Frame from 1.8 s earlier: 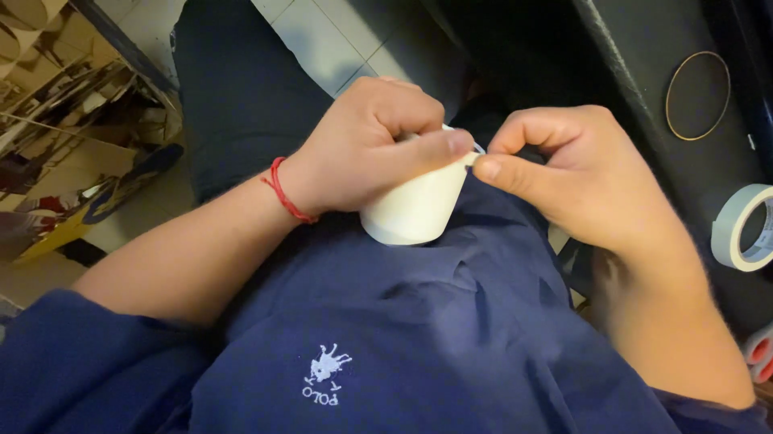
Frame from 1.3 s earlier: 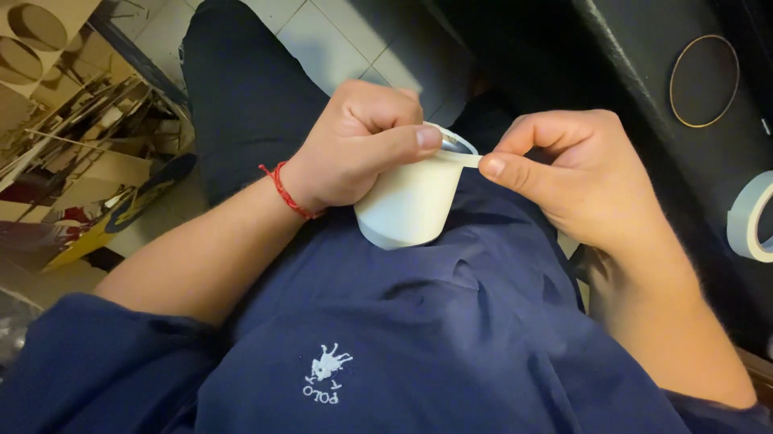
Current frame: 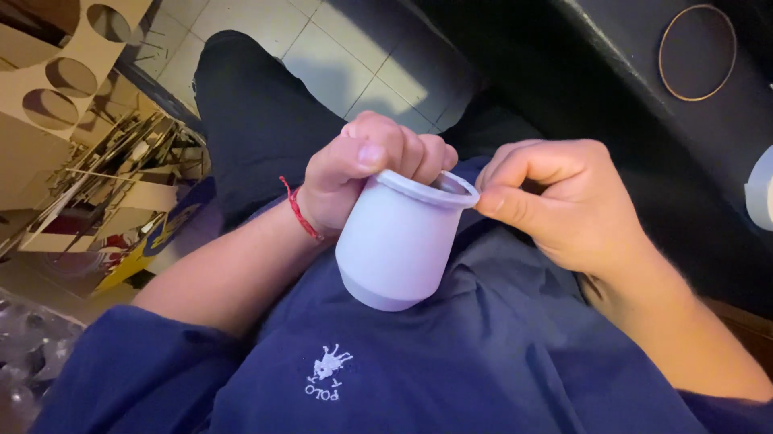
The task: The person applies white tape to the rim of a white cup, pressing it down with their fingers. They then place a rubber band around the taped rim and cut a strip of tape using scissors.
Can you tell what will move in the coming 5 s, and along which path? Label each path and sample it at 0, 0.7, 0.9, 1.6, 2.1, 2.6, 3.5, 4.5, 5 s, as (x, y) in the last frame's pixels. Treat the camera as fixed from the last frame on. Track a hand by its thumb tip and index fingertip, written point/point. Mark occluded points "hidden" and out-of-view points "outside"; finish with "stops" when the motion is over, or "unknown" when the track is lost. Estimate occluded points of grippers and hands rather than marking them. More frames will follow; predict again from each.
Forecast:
white cup with steel interior: (402, 239) (397, 252) (399, 254) (402, 254) (414, 252) (425, 256) (459, 287) (416, 244) (334, 199)
white tape strip: (449, 200) (457, 213) (459, 216) (464, 208) (461, 210) (463, 218) (494, 240) (428, 178) hidden
left hand: (387, 157)/(367, 183) (379, 155)/(376, 191) (383, 157)/(380, 192) (388, 153)/(385, 197) (409, 169)/(387, 207) (442, 185)/(389, 208) (475, 213)/(481, 205) (404, 201)/(432, 166) (335, 143)/(345, 153)
right hand: (474, 201)/(493, 213) (480, 212)/(482, 219) (490, 213)/(463, 215) (479, 215)/(467, 194) (483, 219)/(480, 206) (483, 226)/(486, 215) (470, 238)/(471, 241) (431, 191)/(419, 185) outside

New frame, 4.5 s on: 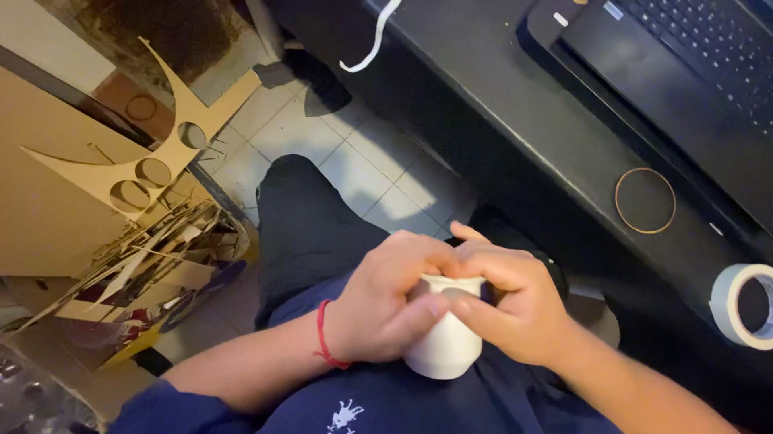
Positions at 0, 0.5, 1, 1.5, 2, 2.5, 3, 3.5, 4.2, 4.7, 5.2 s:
white cup with steel interior: (444, 330) (383, 292) (342, 269) (375, 300) (447, 317) (442, 330) (443, 325) (452, 326) (454, 336) (453, 333) (446, 329)
white tape strip: (378, 36) (378, 36) (402, 94) (442, 195) (550, 274) (550, 286) (536, 310) (538, 339) (530, 338) (513, 314) (496, 311)
left hand: (441, 297)/(456, 274) (389, 253)/(393, 259) (322, 220)/(332, 241) (324, 232)/(338, 267) (439, 297)/(449, 288) (472, 309)/(457, 298) (464, 317)/(459, 308) (475, 339)/(465, 310) (492, 311)/(441, 315) (481, 299)/(436, 308) (469, 292)/(434, 308)
right hand: (456, 291)/(445, 286) (389, 76)/(404, 62) (365, 81)/(365, 83) (428, 259)/(440, 225) (471, 303)/(508, 280) (477, 317)/(508, 293) (527, 317)/(531, 346) (535, 349)/(547, 380) (519, 349)/(533, 380) (497, 319)/(515, 347) (483, 317)/(493, 333)

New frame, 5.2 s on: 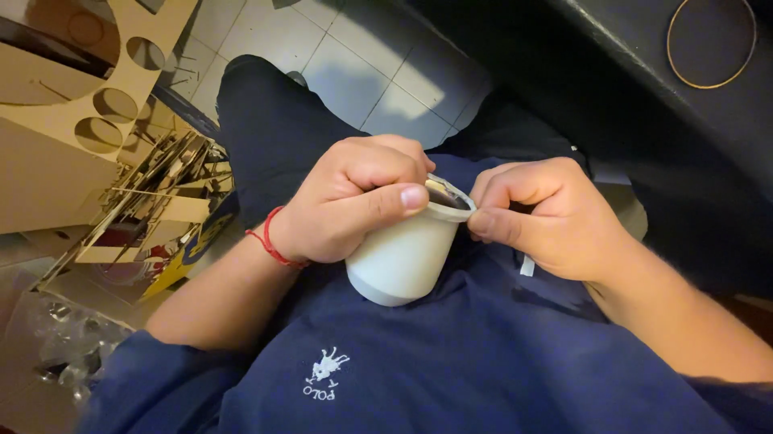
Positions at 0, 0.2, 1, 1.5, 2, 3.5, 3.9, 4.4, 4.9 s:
white cup with steel interior: (403, 245) (404, 245) (396, 252) (388, 260) (389, 265) (419, 323) (430, 343) (441, 334) (447, 351)
white tape strip: (466, 216) (461, 217) (453, 224) (449, 236) (449, 235) (444, 289) (450, 305) (446, 292) (473, 299)
left hand: (427, 193)/(393, 218) (414, 190)/(391, 217) (375, 179)/(371, 216) (364, 174)/(364, 204) (363, 171)/(362, 208) (361, 294)/(409, 271) (393, 311)/(415, 298) (423, 304)/(416, 289) (458, 322)/(454, 293)
right hand: (465, 222)/(480, 239) (462, 220)/(481, 240) (468, 219)/(462, 228) (477, 226)/(466, 246) (484, 213)/(456, 240) (486, 279)/(450, 279) (502, 287)/(452, 284) (478, 317)/(462, 284) (473, 303)/(481, 305)

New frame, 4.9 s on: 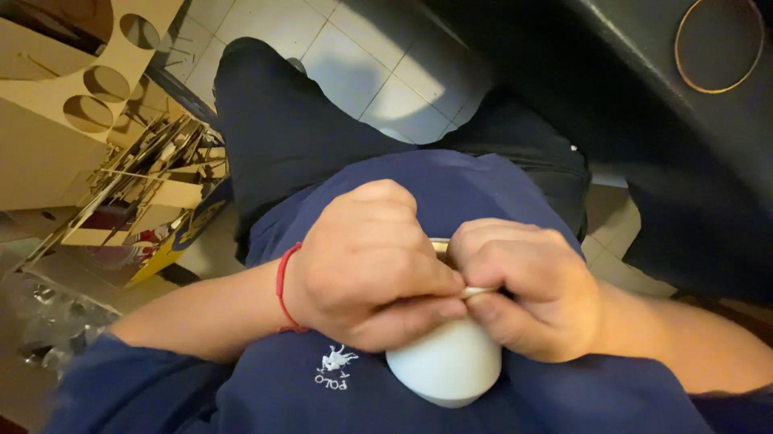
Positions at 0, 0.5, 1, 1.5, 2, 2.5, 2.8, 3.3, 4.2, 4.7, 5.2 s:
white cup with steel interior: (444, 344) (477, 335) (500, 341) (553, 159) (536, 181) (540, 192) (540, 184) (530, 183) (628, 160) outside outside
white tape strip: (473, 292) (493, 284) hidden hidden hidden hidden hidden hidden hidden hidden hidden
left hand: (458, 315)/(454, 286) (437, 286)/(471, 283) (455, 313)/(473, 304) (482, 200)/(495, 132) (487, 204)/(455, 196) (498, 206)/(435, 204) (487, 208)/(476, 127) (472, 188)/(453, 174) (447, 113)/(458, 102) (399, 117)/(398, 125) (398, 120)/(398, 128)
right hand: (473, 296)/(480, 299) (507, 292)/(526, 286) (500, 342)/(496, 268) (630, 218)/(574, 118) (523, 265)/(602, 151) (477, 247)/(597, 227) (484, 227)/(584, 234) (487, 226)/(532, 237) (615, 214)/(708, 143) outside (770, 50)/outside

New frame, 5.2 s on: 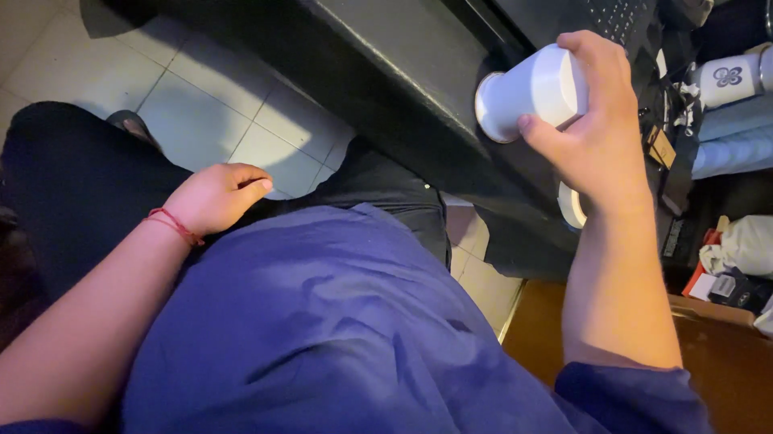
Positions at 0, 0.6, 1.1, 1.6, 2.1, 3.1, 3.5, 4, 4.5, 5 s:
white cup with steel interior: (531, 94) (520, 91) (564, 174) (537, 199) (531, 200) (523, 217) (524, 218) (521, 221) (519, 228) (462, 270)
thin brown ring: (489, 107) (488, 108) (486, 161) (466, 202) (479, 214) (512, 229) (507, 229) (507, 228) (509, 237) (463, 280)
left hand: (269, 182)/(270, 188) (279, 185)/(280, 188) (455, 278)/(478, 98) (477, 286)/(512, 154) (491, 298)/(525, 163) (516, 309)/(539, 168) (504, 301)/(536, 168) (499, 303)/(528, 168) (508, 315)/(533, 178) (428, 244)/(459, 230)
right hand: (530, 125)/(561, 43) (513, 114)/(553, 40) (571, 226)/(631, 131) (559, 254)/(593, 154) (573, 253)/(582, 153) (592, 232)/(548, 157) (592, 240)/(553, 159) (589, 248)/(550, 165) (543, 247)/(496, 175) (456, 244)/(403, 189)

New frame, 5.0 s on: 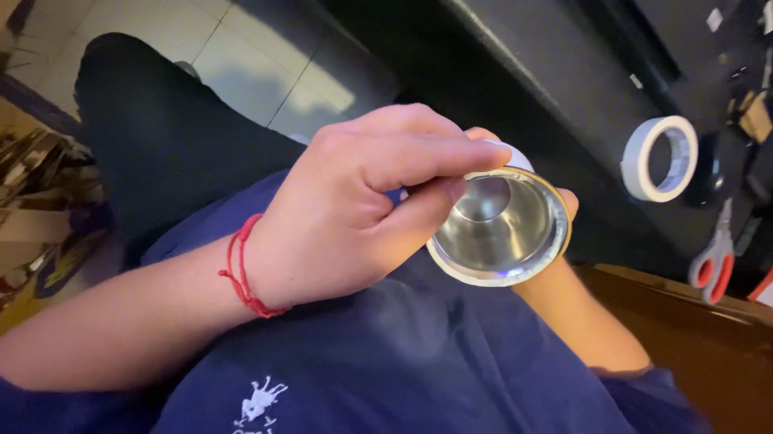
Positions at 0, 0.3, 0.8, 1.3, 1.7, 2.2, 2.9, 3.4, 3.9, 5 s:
white cup with steel interior: (499, 221) (451, 240) (446, 202) (591, 10) outside outside outside outside outside outside
thin brown ring: (500, 225) (448, 246) (450, 201) outside outside outside outside outside outside outside
left hand: (465, 176)/(503, 160) (436, 196)/(478, 193) (426, 146)/(472, 144) outside outside outside (574, 16)/outside (570, 18)/outside (568, 27)/outside (571, 23)/outside
right hand: (496, 189)/(442, 131) (504, 232)/(454, 172) (452, 298)/(497, 134) (530, 64)/outside (571, 49)/outside (609, 28)/outside (595, 39)/outside (585, 49)/outside (582, 49)/outside (576, 45)/outside

